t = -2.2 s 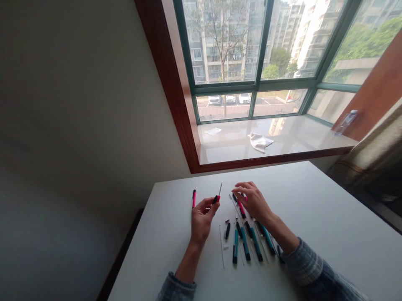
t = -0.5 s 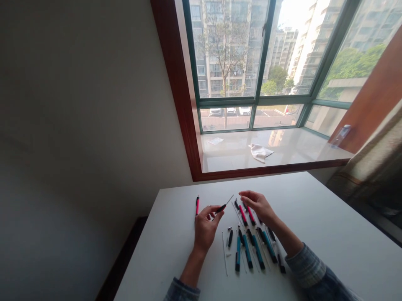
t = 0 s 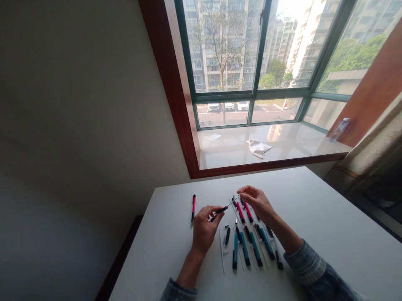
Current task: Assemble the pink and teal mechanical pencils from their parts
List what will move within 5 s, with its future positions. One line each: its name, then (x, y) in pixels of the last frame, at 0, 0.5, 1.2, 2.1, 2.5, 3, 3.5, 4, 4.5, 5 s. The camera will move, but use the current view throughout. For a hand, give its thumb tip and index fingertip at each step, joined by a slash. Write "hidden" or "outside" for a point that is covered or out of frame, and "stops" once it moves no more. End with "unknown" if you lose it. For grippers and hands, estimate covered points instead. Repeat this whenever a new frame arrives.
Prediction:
black pencil grip: (222, 210) (222, 210) (244, 192) (239, 200) (234, 206) (231, 208) stops
right hand: (240, 195)/(240, 194) (236, 201)/(236, 201) (245, 194)/(244, 191) (238, 203)/(236, 199) (233, 210)/(232, 206) (233, 208)/(233, 207) (233, 207)/(234, 209) (234, 208)/(233, 204) (234, 209)/(235, 209) (235, 207)/(237, 210)

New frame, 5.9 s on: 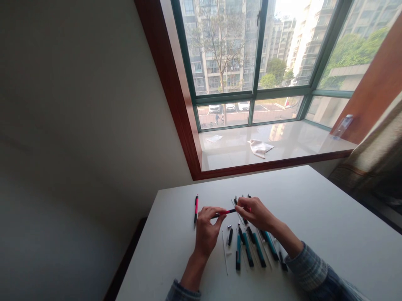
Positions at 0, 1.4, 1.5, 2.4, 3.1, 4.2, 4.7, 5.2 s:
pink pencil barrel: (222, 213) (211, 213) (208, 215) (193, 213) (197, 207) stops
black pencil grip: (232, 211) (216, 223) (209, 228) hidden (193, 225) (193, 225) hidden hidden
black pencil grip: hidden hidden hidden (234, 207) (234, 207) (220, 210) (216, 207) (214, 206)
left hand: (226, 214)/(228, 212) (181, 204)/(187, 197) (179, 205)/(186, 199) (179, 207)/(187, 202) (194, 206)/(198, 201) (223, 216)/(221, 209) (219, 212)/(217, 209) (214, 211)/(213, 209)
right hand: (235, 207)/(241, 214) (220, 228)/(218, 222) (211, 232)/(210, 228) (197, 234)/(194, 232) (240, 213)/(227, 199) (221, 224)/(209, 206) (238, 201)/(239, 203) (238, 211)/(237, 208)

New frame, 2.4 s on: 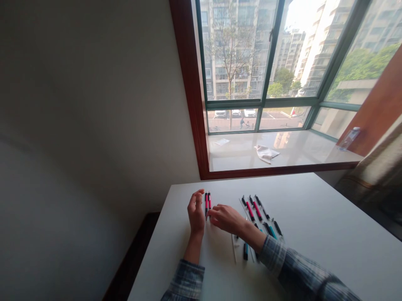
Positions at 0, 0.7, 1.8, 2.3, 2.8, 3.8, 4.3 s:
black pencil grip: (244, 201) (244, 201) (232, 202) (228, 200) (226, 198) (230, 204) (232, 204)
small metal pencil tip: hidden hidden hidden (246, 195) (244, 195) (239, 195) (236, 202)
left hand: (199, 195)/(204, 192) (211, 195)/(214, 192) (236, 205)/(233, 201) (232, 202)/(230, 201) (228, 201)/(226, 200) (233, 205)/(231, 204) (233, 203)/(231, 200)
right hand: (211, 221)/(208, 219) (249, 206)/(238, 194) (234, 211)/(226, 195) (248, 196)/(248, 198) (247, 205)/(246, 203) (239, 194)/(238, 195) (236, 202)/(235, 201)

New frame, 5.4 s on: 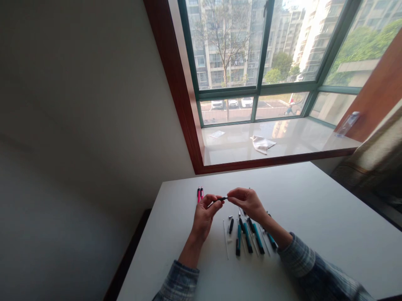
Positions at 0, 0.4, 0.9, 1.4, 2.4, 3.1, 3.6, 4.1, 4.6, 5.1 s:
pink pencil barrel: (243, 207) (243, 207) (243, 207) (243, 207) (243, 207) (243, 207) (243, 204) (225, 207) stops
black pencil grip: (222, 198) (223, 199) (223, 200) (223, 197) (226, 200) (216, 197) (213, 197) (216, 198) (215, 198) (219, 200)
small metal pencil tip: (227, 197) (228, 198) (227, 200) (230, 196) hidden (223, 200) (219, 201) hidden hidden hidden
left hand: (221, 202)/(216, 201) (223, 203)/(218, 203) (224, 203)/(218, 203) (217, 196)/(219, 199) (222, 200)/(222, 200) (213, 196)/(213, 192) (218, 199)/(213, 192) (224, 202)/(222, 196) stops
right hand: (228, 201)/(227, 197) (228, 197)/(229, 201) (227, 200)/(227, 201) (230, 197)/(230, 197) (231, 195)/(234, 204) (240, 203)/(235, 184) (246, 216)/(234, 193) (229, 223)/(218, 191) (240, 200)/(237, 196) (238, 199)/(238, 199)

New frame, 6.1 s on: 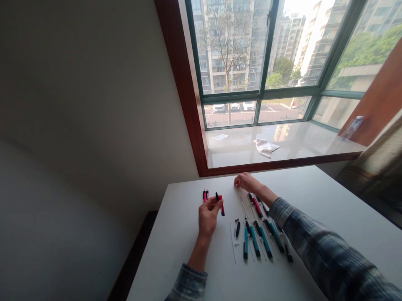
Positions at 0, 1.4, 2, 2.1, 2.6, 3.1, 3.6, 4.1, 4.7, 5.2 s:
pink pencil barrel: (222, 206) (233, 209) (233, 209) (233, 208) (228, 209) (228, 209) (226, 206) (224, 204) (231, 206) (231, 208)
black pencil grip: (217, 197) (232, 204) (232, 204) (231, 203) (226, 203) (226, 202) (224, 201) (222, 200) (230, 203) (232, 205)
thin white refill: (243, 207) (243, 207) (243, 207) (245, 205) (238, 206) (234, 186) (226, 196) (226, 195) (238, 198) (240, 199)
small metal spring: (235, 186) hidden hidden hidden hidden (241, 201) (241, 201) (240, 199) (249, 191) (246, 192)
left hand: (224, 200)/(222, 196) (240, 208)/(237, 204) (237, 207)/(236, 203) (236, 207)/(234, 203) (232, 206)/(231, 203) (232, 205)/(231, 203) (229, 204)/(228, 200) (228, 203)/(226, 198) (234, 207)/(233, 201) (235, 207)/(235, 202)
right hand: (237, 185)/(234, 187) (237, 205)/(236, 203) (241, 198)/(241, 200) (245, 198)/(246, 201) (243, 206)/(242, 207) (233, 191)/(232, 188) (234, 190)/(233, 189) (242, 198)/(240, 201) (251, 191)/(251, 191) (248, 194)/(247, 188)

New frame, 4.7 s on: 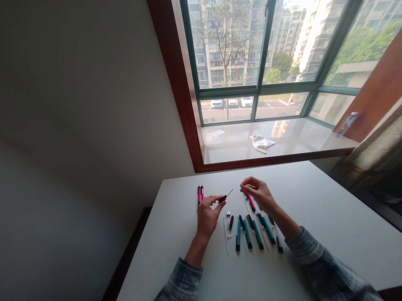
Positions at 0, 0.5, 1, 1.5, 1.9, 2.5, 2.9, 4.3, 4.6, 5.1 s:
black pencil grip: (222, 198) (224, 200) (226, 199) (240, 185) (241, 188) (237, 196) (232, 200) stops
small metal spring: (241, 186) (237, 187) (234, 193) hidden hidden hidden hidden hidden hidden hidden
right hand: (242, 186)/(243, 186) (239, 189)/(239, 183) (231, 201)/(230, 192) (240, 187)/(240, 184) (239, 192)/(237, 187) (235, 200)/(234, 195) (232, 200)/(234, 200) (235, 199)/(237, 202) stops

